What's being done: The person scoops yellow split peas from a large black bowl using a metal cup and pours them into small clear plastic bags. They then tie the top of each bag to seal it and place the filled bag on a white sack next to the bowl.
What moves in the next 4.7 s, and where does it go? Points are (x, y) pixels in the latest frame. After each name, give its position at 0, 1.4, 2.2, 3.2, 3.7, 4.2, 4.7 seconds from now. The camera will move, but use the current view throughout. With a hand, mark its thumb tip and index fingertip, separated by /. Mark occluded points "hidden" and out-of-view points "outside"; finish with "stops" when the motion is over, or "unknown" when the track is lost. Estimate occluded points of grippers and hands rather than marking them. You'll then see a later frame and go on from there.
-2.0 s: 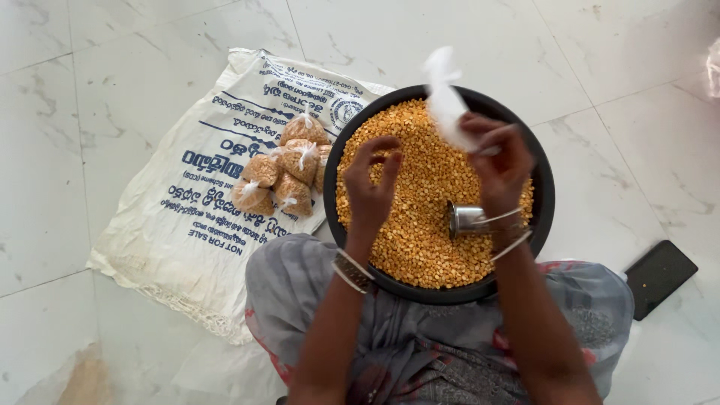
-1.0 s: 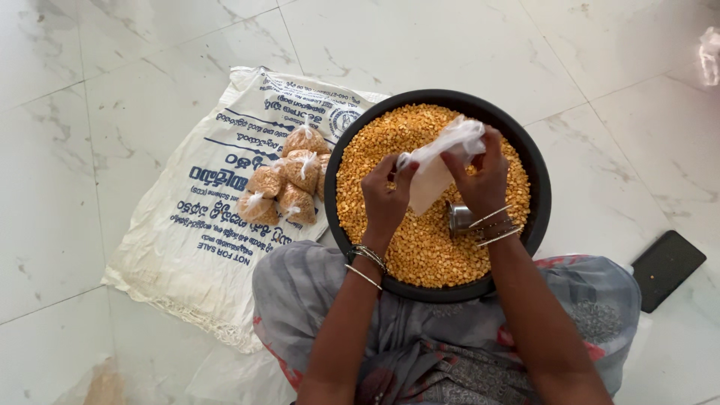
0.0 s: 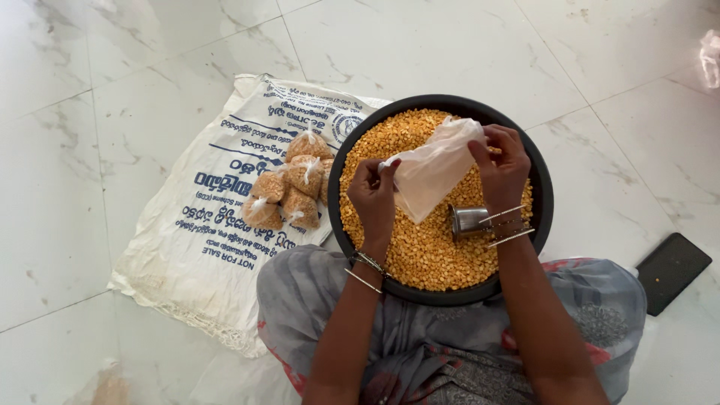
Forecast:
small clear plastic bag: (432, 168) (423, 133) (425, 139) (406, 147) (398, 144) (361, 140) (330, 145)
left hand: (393, 161)/(390, 167) (422, 169)/(417, 169) (429, 174)/(423, 169) (380, 158)/(391, 155) (363, 152)/(375, 153) (335, 160)/(343, 153) (317, 172)/(319, 159)
right hand: (472, 141)/(479, 133) (413, 182)/(428, 158) (463, 151)/(467, 147) (465, 150)/(468, 145) (462, 244)/(448, 206) (409, 261)/(402, 220) (357, 253)/(340, 225)

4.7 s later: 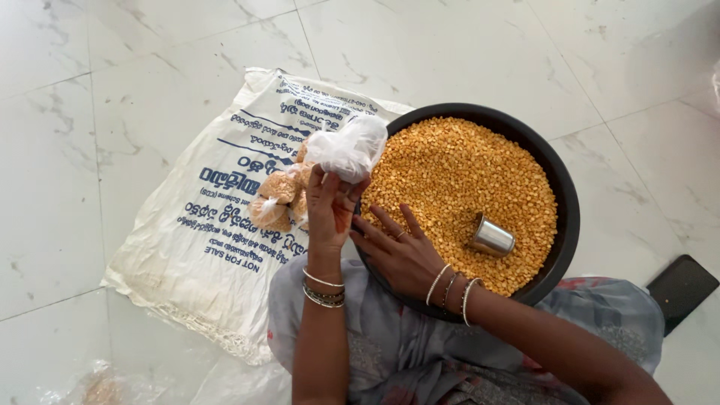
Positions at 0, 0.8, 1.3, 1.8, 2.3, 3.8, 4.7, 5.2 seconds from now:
small clear plastic bag: (347, 147) (375, 159) (375, 160) (375, 160) (380, 162) (403, 178) (433, 200) (431, 206)
small steel cup: (492, 236) (492, 236) (492, 236) (492, 236) (492, 236) (474, 226) (506, 239) (463, 232)
left hand: (332, 174)/(333, 161) (353, 182)/(357, 168) (353, 183)/(357, 163) (352, 182)/(357, 160) (358, 183)/(365, 166) (372, 188)/(383, 185) (401, 198)/(414, 196) (413, 210)/(425, 209)
right hand: (370, 259)/(353, 230) (410, 209)/(399, 183) (438, 184)/(434, 173) (406, 279)/(385, 252) (421, 224)/(404, 205) (482, 240)/(486, 227) (494, 267)/(523, 235) (459, 260)/(468, 209)

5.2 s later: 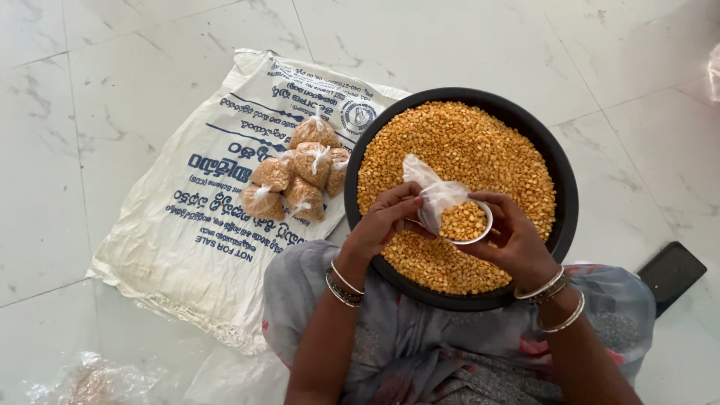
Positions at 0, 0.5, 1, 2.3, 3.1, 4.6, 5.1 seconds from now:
small clear plastic bag: (434, 195) (435, 194) (425, 192) (432, 193) (432, 193) (400, 192) (413, 190)
small steel cup: (467, 222) (475, 208) (463, 201) (469, 247) (467, 239) (407, 186) (489, 212)
left hand: (416, 199)/(428, 198) (425, 209)/(435, 206) (412, 197)/(421, 191) (403, 191)/(411, 186) (402, 188)/(409, 188) (377, 175)/(384, 173) (381, 178)/(387, 173)
right hand: (462, 249)/(471, 198) (459, 231)/(466, 173) (458, 228)/(444, 179) (478, 272)/(482, 257) (469, 249)/(484, 244) (417, 207)/(401, 168) (475, 231)/(489, 182)

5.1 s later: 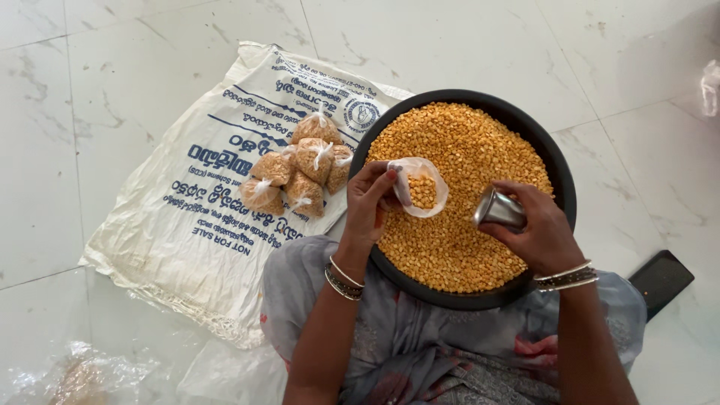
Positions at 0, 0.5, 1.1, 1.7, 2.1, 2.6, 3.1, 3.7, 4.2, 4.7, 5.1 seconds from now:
small clear plastic bag: (420, 187) (420, 189) (433, 178) (428, 173) (429, 175) (426, 185) (425, 190) (425, 192) (430, 192) (444, 186) (438, 187)
small steel cup: (498, 210) (497, 222) (496, 236) stops
left hand: (389, 173)/(394, 168) (389, 180)/(390, 173) (382, 181)/(387, 172) (390, 180)/(390, 165) (395, 186)/(397, 173) (402, 175)/(401, 158) (399, 165)/(392, 173) (405, 172)/(406, 160) (406, 169)/(396, 187) (409, 145)/(415, 171) (436, 157)/(439, 163)
right hand: (481, 230)/(497, 182) (440, 191)/(440, 188) (472, 151)/(490, 143) (453, 197)/(458, 162) (447, 181)/(453, 166) (442, 184)/(457, 179) (431, 197)/(447, 177) (431, 189)/(446, 178) (447, 171)/(462, 168) (475, 168)/(482, 170) (448, 204)/(454, 193)

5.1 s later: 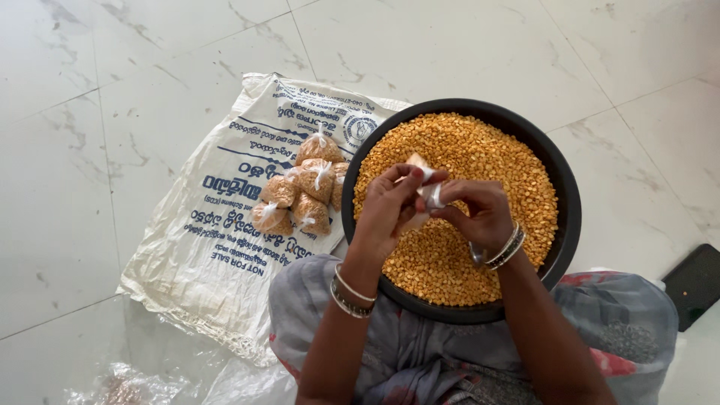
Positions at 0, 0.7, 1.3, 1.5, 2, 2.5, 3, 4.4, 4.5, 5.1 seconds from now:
small clear plastic bag: (421, 197) (445, 224) (423, 211) (420, 211) (426, 212) (435, 210) (430, 212) (411, 219) stops
left hand: (414, 168)/(420, 172) (432, 185)/(433, 193) (425, 187)/(417, 191) (422, 190)/(410, 190) (421, 203)/(411, 199) (428, 201)/(424, 196) (420, 196)/(419, 176) (403, 197)/(412, 203) stops
right hand: (433, 212)/(437, 201) (438, 195)/(443, 190) (432, 187)/(434, 185) (432, 186)/(430, 184) (433, 185)/(431, 181) (433, 183)/(432, 178) (424, 197)/(427, 173) (415, 204)/(412, 198) (415, 205)/(412, 199) (411, 208)/(408, 201)

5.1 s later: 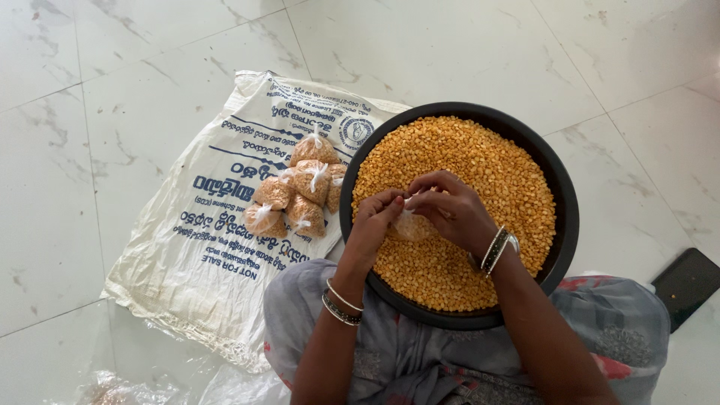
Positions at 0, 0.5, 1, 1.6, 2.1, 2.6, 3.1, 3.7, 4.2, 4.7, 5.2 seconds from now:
small clear plastic bag: (411, 223) (414, 218) (410, 216) (416, 214) (417, 205) (399, 198) (269, 187) (269, 211) (284, 241) stops
left hand: (400, 199)/(412, 200) (403, 193)/(405, 184) (397, 184)/(399, 181) (431, 212)/(414, 195) (415, 199)/(405, 195) (381, 187)/(380, 184) (258, 176)/(246, 171) (267, 207)/(255, 212) (258, 198)/(254, 201) (303, 194)/(297, 194) (329, 189)/(328, 186)
right hand: (412, 211)/(409, 204) (417, 207)/(422, 201) (416, 225)/(423, 220) (425, 190)/(430, 186) (437, 180)/(433, 163) (426, 196)/(422, 177) (439, 181)/(437, 175) (441, 178)/(439, 173) (441, 179)/(439, 172) (527, 166)/(525, 166) (561, 242)/(558, 228)

